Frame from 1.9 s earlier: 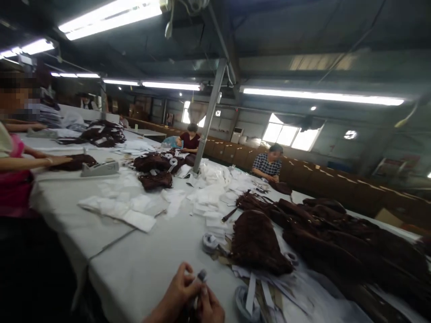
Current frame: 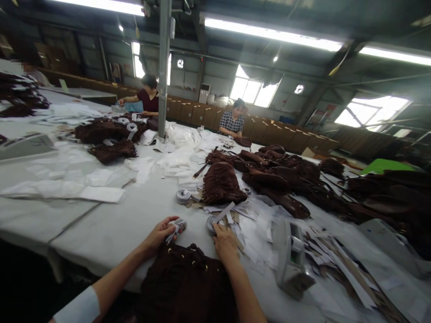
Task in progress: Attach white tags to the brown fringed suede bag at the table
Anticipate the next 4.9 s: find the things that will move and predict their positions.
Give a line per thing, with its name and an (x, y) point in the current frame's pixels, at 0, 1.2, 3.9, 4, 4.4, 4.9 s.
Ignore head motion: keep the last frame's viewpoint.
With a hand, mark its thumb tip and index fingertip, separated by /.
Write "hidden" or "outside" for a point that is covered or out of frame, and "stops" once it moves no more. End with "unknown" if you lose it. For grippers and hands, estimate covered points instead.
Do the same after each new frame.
brown fringed suede bag: (185, 287) (165, 296) hidden hidden (162, 287) (159, 288)
small paper-wrapped strap coil: (178, 226) (159, 223) stops
white tissue paper tag: hidden hidden (164, 204) (155, 231) (162, 299) (171, 283)
left hand: (178, 226)/(179, 217) (177, 258)/(181, 273) (161, 198)/(161, 194) (159, 218)/(163, 214) (165, 269)/(161, 277) (172, 268)/(178, 273)
right hand: (217, 237)/(213, 223) (186, 291)/(170, 276) unknown

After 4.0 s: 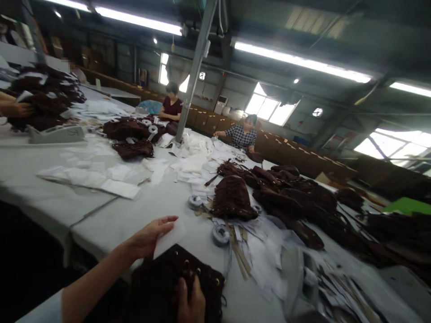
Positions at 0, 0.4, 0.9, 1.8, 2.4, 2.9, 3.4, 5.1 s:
brown fringed suede bag: hidden (166, 308) (163, 298) stops
white tissue paper tag: (168, 239) (167, 313) (178, 297) (176, 306) (174, 295) (177, 291) (174, 294) (164, 281)
left hand: (175, 226)/(177, 222) (173, 281)/(167, 288) (182, 281)/(185, 288) (182, 288)/(185, 290) (181, 290)/(179, 293) (180, 289)/(181, 285) (180, 286)/(176, 292) (171, 277)/(170, 277)

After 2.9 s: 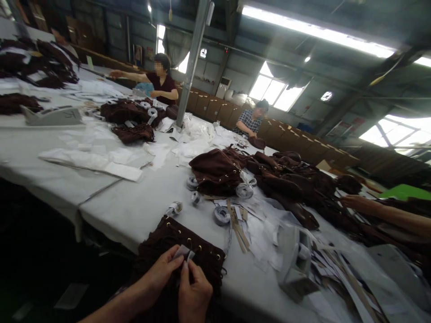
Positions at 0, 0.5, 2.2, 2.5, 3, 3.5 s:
white tissue paper tag: (184, 257) (181, 260) (171, 250) (173, 251) (173, 246) (176, 248)
left hand: (187, 256)/(187, 253) (186, 254)/(183, 259) (178, 246)/(177, 246) (176, 246)/(179, 249) (174, 246)/(179, 239) (176, 251)/(183, 242)
right hand: (186, 263)/(182, 259) (187, 261)/(180, 260) (175, 242)/(175, 248) (179, 241)/(181, 249) (179, 234)/(183, 249) (179, 234)/(181, 250)

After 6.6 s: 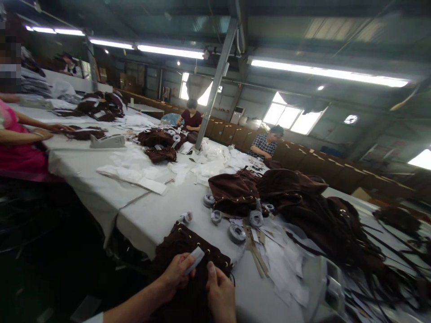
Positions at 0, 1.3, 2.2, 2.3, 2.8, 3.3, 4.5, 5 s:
piece of clear tape: hidden (346, 318) outside outside (202, 263) hidden hidden hidden
left hand: (197, 253)/(194, 262) (200, 266)/(195, 276) (197, 266)/(193, 278) (197, 264)/(194, 275) (197, 258)/(196, 270) (197, 258)/(197, 266) (196, 247)/(195, 259) (196, 247)/(196, 254)
right hand: (211, 262)/(207, 273) (345, 310)/(348, 322) outside outside (203, 263)/(202, 272) (199, 255)/(199, 269) (199, 247)/(199, 268) (202, 252)/(199, 265)

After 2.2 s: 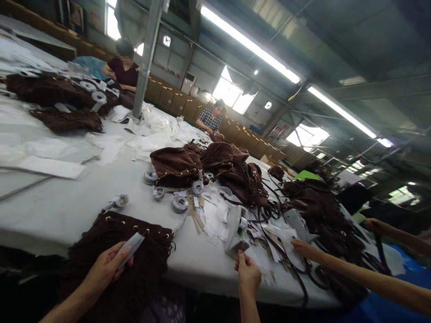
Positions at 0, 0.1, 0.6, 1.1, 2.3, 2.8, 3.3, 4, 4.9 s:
white tissue paper tag: (130, 249) (128, 249) (131, 243) (130, 241) (126, 238) (129, 236) (127, 237) (125, 241) (125, 241)
piece of clear tape: (240, 252) (236, 259) (136, 244) hidden hidden hidden hidden hidden hidden
left hand: (132, 247)/(131, 258) (132, 245)/(131, 256) (132, 240)/(132, 251) (132, 240)/(134, 246) (127, 231)/(128, 242) (129, 230)/(130, 236) (127, 234)/(128, 238) (128, 238)/(125, 246) (120, 244)/(117, 246)
right hand: (238, 251)/(237, 259) (235, 256)/(235, 266) (135, 245)/(137, 252) (135, 236)/(136, 248) (133, 229)/(136, 248) (137, 232)/(136, 245) (138, 238)/(140, 236) (128, 235)/(127, 251) (123, 237)/(120, 248)

